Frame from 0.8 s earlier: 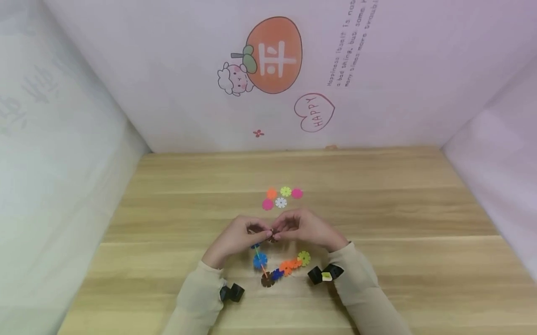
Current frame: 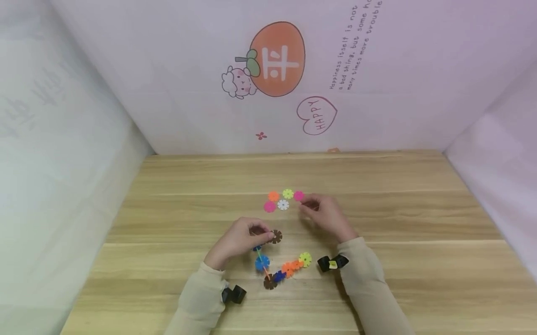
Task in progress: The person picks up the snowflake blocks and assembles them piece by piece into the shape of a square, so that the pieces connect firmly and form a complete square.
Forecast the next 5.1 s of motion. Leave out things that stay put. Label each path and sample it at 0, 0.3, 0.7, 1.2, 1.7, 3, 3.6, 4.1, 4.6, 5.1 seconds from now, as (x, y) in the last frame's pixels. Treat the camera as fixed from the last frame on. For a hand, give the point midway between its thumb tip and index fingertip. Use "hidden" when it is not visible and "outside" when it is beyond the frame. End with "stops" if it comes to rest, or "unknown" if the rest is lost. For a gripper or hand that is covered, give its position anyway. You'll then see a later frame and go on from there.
pink snowflake block: (300, 196) (300, 196) (299, 195) (298, 196) (302, 201) (286, 226) (284, 229) (281, 231) stops
right hand: (305, 206) (306, 199) (304, 195) (303, 196) (304, 203) (290, 231) (290, 234) (289, 237) (287, 237) (283, 235)

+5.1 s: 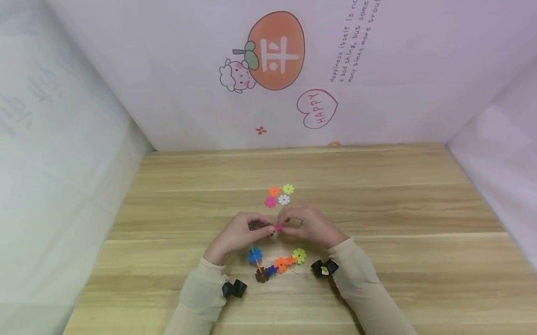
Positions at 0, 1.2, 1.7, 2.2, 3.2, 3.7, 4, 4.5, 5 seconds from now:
brown snowflake block: (270, 232) (260, 228) stops
white snowflake block: (284, 199) (284, 199) (284, 199) (283, 199) (284, 199) (285, 203) (287, 210) (283, 215) (278, 221)
right hand: (284, 231) (292, 211) (290, 203) (289, 202) (287, 200) (288, 204) (291, 210) (288, 217) (284, 222)

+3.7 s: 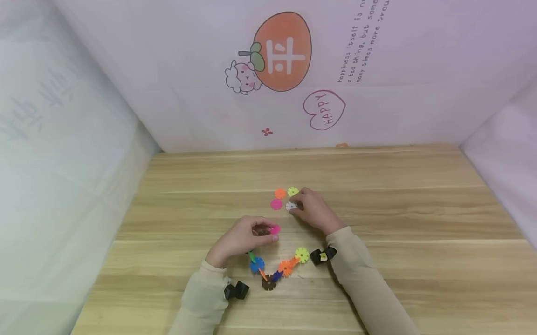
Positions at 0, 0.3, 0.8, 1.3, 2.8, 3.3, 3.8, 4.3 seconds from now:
brown snowflake block: (263, 230) (264, 229) (263, 229) (264, 229) hidden (263, 246) (261, 248) (258, 248)
pink snowflake block: (275, 230) (275, 229) (275, 230) (275, 231) (276, 233) (272, 237) (268, 238) (263, 238)
white snowflake block: (291, 206) (292, 212) (288, 218) (283, 224) (281, 228) (277, 229) (275, 230) (269, 229)
right hand: (294, 207) (297, 213) (294, 220) (290, 225) (287, 230) (283, 230) (283, 225) (295, 210)

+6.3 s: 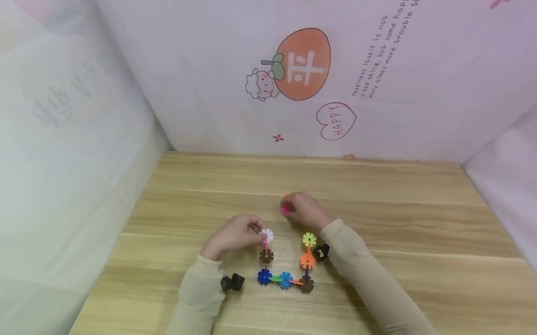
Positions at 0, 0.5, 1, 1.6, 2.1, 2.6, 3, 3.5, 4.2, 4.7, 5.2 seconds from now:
multicolored snowflake block assembly: (285, 280) (289, 280) (291, 278) (293, 279) (294, 279) (296, 280) (297, 279) (297, 278) (296, 279) (294, 281) (294, 286)
brown snowflake block: (266, 256) (269, 256) (272, 254) (273, 255) (275, 256) (276, 257) (276, 256) (276, 256) (273, 260) (272, 259) (271, 266)
pink snowflake block: (284, 210) (296, 218) (299, 222) (290, 230) (287, 232) (286, 234) (287, 233) (286, 233) (284, 234) (281, 236) (279, 241)
left hand: (271, 238) (275, 238) (277, 236) (278, 236) (279, 236) (279, 237) (280, 236) (284, 233) (290, 239) (288, 241) (288, 244)
right hand: (287, 212) (299, 222) (302, 226) (292, 236) (291, 237) (289, 238) (287, 238) (288, 238) (292, 237) (306, 215) (296, 199)

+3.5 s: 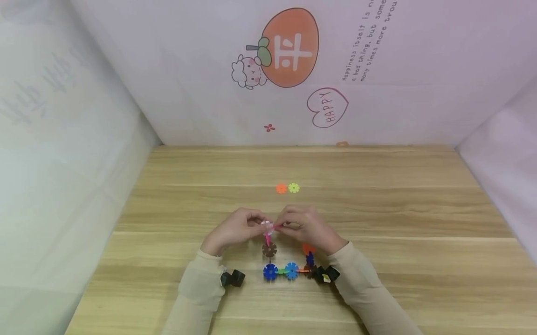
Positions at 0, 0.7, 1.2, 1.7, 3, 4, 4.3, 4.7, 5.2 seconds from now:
brown snowflake block: (269, 249) (266, 253) stops
pink snowflake block: (268, 238) (266, 244) stops
orange snowflake block: (281, 188) (281, 188) (281, 188) (281, 188) (286, 205) (290, 223) (287, 226) (283, 230) (281, 231)
left hand: (277, 226) (283, 231) (281, 233) stops
right hand: (281, 231) (285, 230) (299, 207) (289, 191) (290, 206) (294, 225) (291, 227) (286, 231) (285, 233)

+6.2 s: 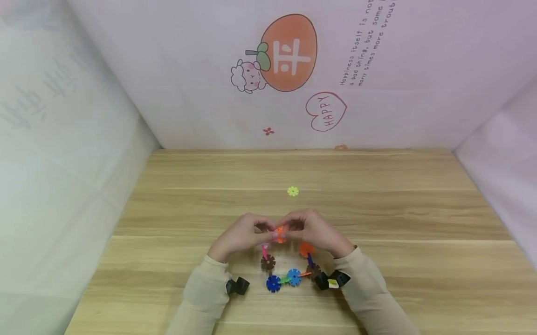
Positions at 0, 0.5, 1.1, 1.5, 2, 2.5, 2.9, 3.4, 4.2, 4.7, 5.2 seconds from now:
pink snowflake block: (274, 235) (271, 239) (267, 244) stops
yellow snowflake block: (293, 191) (293, 191) (293, 191) (293, 191) (290, 192) (291, 197) (297, 204) (298, 212) (292, 225) (289, 229) (286, 233)
right hand: (284, 233) (285, 233) (299, 204) (299, 193) (297, 195) (296, 198) (300, 206) (302, 214) (297, 225) (293, 233) (291, 235)

